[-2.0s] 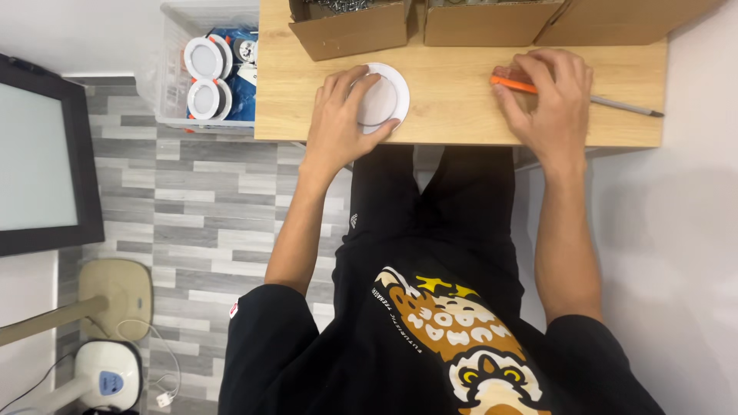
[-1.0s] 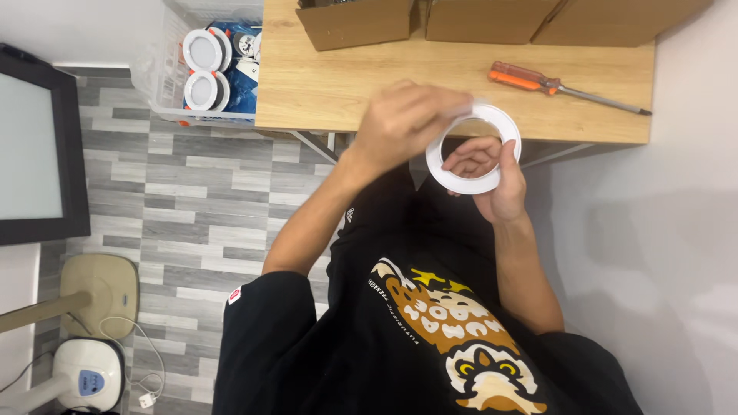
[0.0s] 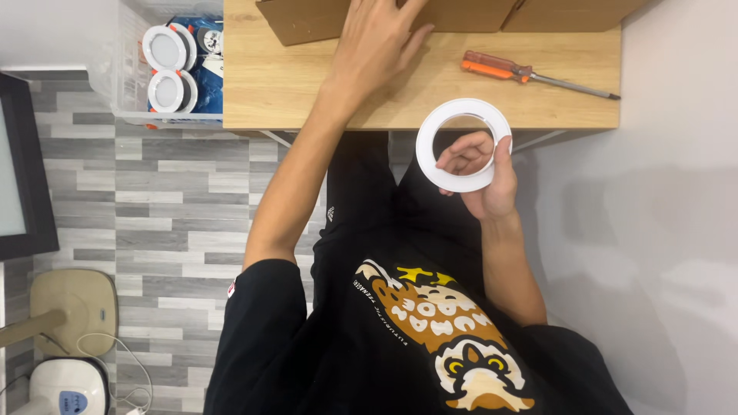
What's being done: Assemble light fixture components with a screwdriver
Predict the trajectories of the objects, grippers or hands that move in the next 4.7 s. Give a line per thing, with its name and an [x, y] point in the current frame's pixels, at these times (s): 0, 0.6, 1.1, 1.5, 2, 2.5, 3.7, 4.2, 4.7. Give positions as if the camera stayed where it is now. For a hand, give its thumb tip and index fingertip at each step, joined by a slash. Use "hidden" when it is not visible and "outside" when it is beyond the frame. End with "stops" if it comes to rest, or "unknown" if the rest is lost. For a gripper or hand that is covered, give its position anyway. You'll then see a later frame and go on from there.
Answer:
white plastic trim ring: [464, 144] [447, 145] [436, 151] [431, 149] [435, 129] [426, 116] hidden hidden hidden
right hand: [506, 138]/[453, 152] [477, 147]/[449, 147] [457, 152]/[462, 136] [455, 150]/[466, 135] [463, 149]/[470, 127] [460, 138]/[462, 124] outside unknown

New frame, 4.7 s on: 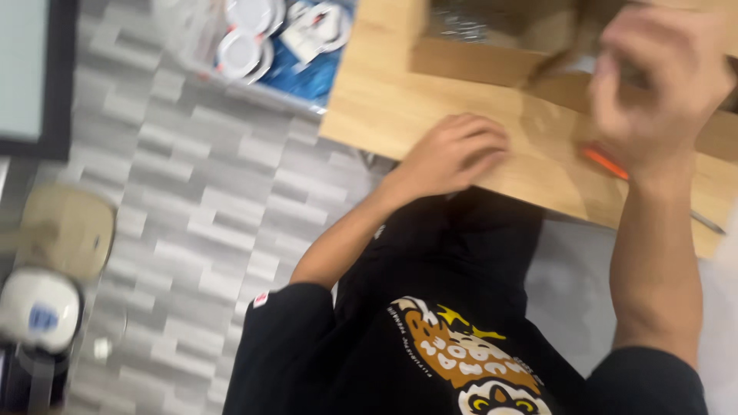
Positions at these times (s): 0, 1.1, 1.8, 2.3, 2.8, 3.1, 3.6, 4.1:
white plastic trim ring: [238, 55] hidden [237, 42] [294, 178] [417, 207] [488, 239] [501, 170] [469, 115]
frosted diffuser disc: [238, 55] hidden [244, 28] hidden hidden hidden hidden [487, 135]
grey metal LED housing with orange clips: hidden hidden hidden [303, 171] [451, 227] [529, 262] [541, 195] [587, 169]
right hand: [618, 45]/[609, 38] [413, 131]/[410, 107] [413, 132]/[413, 119] [417, 144]/[411, 131] [439, 261]/[449, 205] [528, 286]/[525, 227] [557, 203]/[554, 172] [620, 162]/[603, 141]

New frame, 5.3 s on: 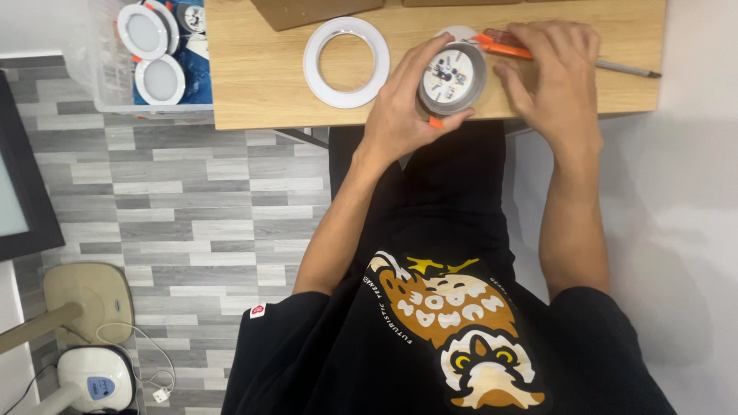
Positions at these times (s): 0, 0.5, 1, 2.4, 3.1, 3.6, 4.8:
orange-handled screwdriver: [565, 58] [644, 65] [601, 77] [565, 77] [582, 63] [573, 62] [581, 51]
right hand: [498, 61]/[511, 33] [673, 57]/[665, 57] [655, 67]/[663, 34] [581, 57]/[625, 31] [582, 47]/[604, 37] [566, 49]/[586, 33] [581, 43]/[650, 19]

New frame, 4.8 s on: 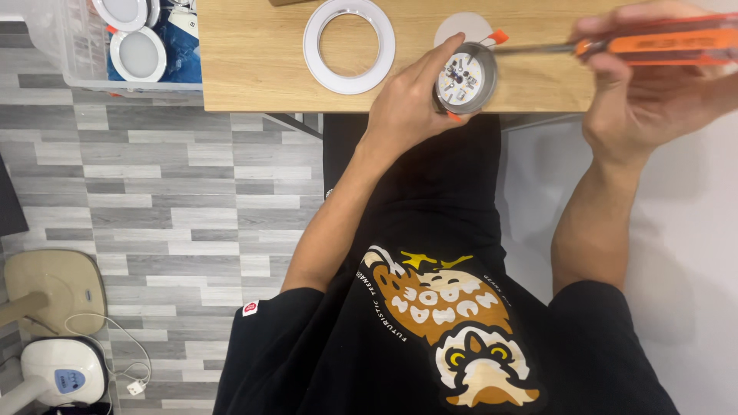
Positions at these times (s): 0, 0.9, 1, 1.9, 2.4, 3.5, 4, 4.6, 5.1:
orange-handled screwdriver: [594, 47] [576, 65] [568, 70] [559, 92] [615, 65] [617, 91] [541, 139] [527, 153] [518, 158]
grey metal LED housing with orange clips: [465, 78] [464, 78] [464, 79] [465, 76] [463, 76] [463, 78] [480, 138] [467, 166] [459, 172]
left hand: [464, 109]/[458, 39] [464, 108]/[457, 38] [465, 107]/[456, 38] [470, 100]/[456, 39] [464, 107]/[454, 41] [464, 109]/[455, 41] [489, 175]/[493, 97] [450, 194]/[450, 136] [441, 203]/[442, 144]
right hand: [607, 38]/[685, 16] [588, 48]/[680, 25] [579, 56]/[636, 31] [556, 94]/[713, 95] [643, 56]/[671, 42] [663, 65]/outside [514, 125]/[520, 95] [506, 141]/[494, 130] [498, 150]/[490, 140]

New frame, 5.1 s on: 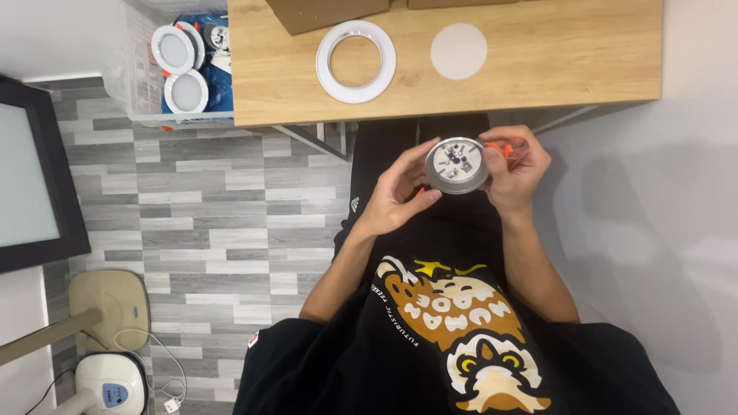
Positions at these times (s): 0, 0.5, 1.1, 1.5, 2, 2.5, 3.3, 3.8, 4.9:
orange-handled screwdriver: [514, 150] [507, 193] [493, 186] [529, 130] [588, 96] [618, 126] [576, 47] [574, 38] [574, 38]
frosted diffuser disc: [459, 52] [459, 52] [459, 52] [459, 52] [459, 52] [459, 52] [459, 52] [459, 52] [472, 39]
grey metal LED housing with orange clips: [457, 165] [449, 180] [427, 167] [406, 140] [398, 121] [427, 96] [354, 5] hidden hidden
left hand: [440, 195]/[436, 138] [431, 208]/[430, 153] [429, 211]/[417, 179] [410, 168]/[398, 165] [411, 147]/[382, 121] [428, 113]/[425, 94] [371, 37]/outside outside [454, 25]/[464, 16]
right hand: [492, 142]/[487, 135] [467, 206]/[484, 163] [458, 185]/[465, 152] [505, 124]/[519, 107] [641, 38]/[594, 52] outside/[690, 119] [487, 39]/[504, 27] [497, 22]/[507, 21] [503, 19]/[512, 15]

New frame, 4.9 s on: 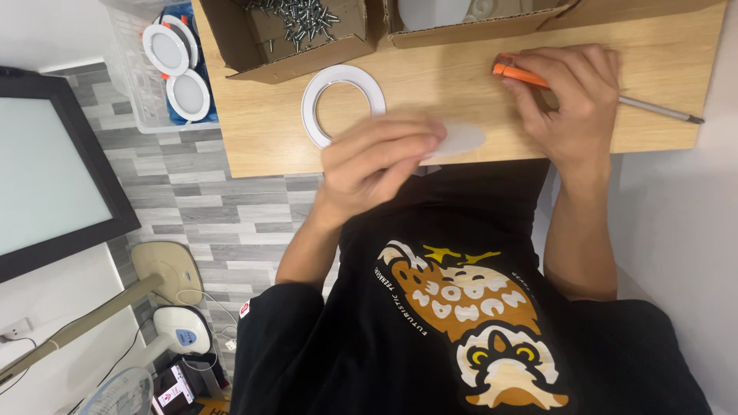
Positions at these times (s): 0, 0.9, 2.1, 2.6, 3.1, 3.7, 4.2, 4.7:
white plastic trim ring: [343, 107] [343, 107] [410, 169] [403, 174] [418, 163] [413, 141] hidden hidden
frosted diffuser disc: [452, 141] [476, 14] outside stops
left hand: [423, 152]/[435, 141] [435, 66]/[456, 44] [375, 180]/[377, 151] [349, 194]/[373, 185] [380, 183]/[382, 175] [375, 179]/[369, 153] [383, 170]/[378, 156] [369, 182]/[365, 167]
right hand: [504, 67]/[515, 63] [503, 74]/[510, 68] [447, 153]/[449, 143] [449, 159]/[449, 152] [451, 148]/[452, 132] [460, 137]/[461, 113] outside outside

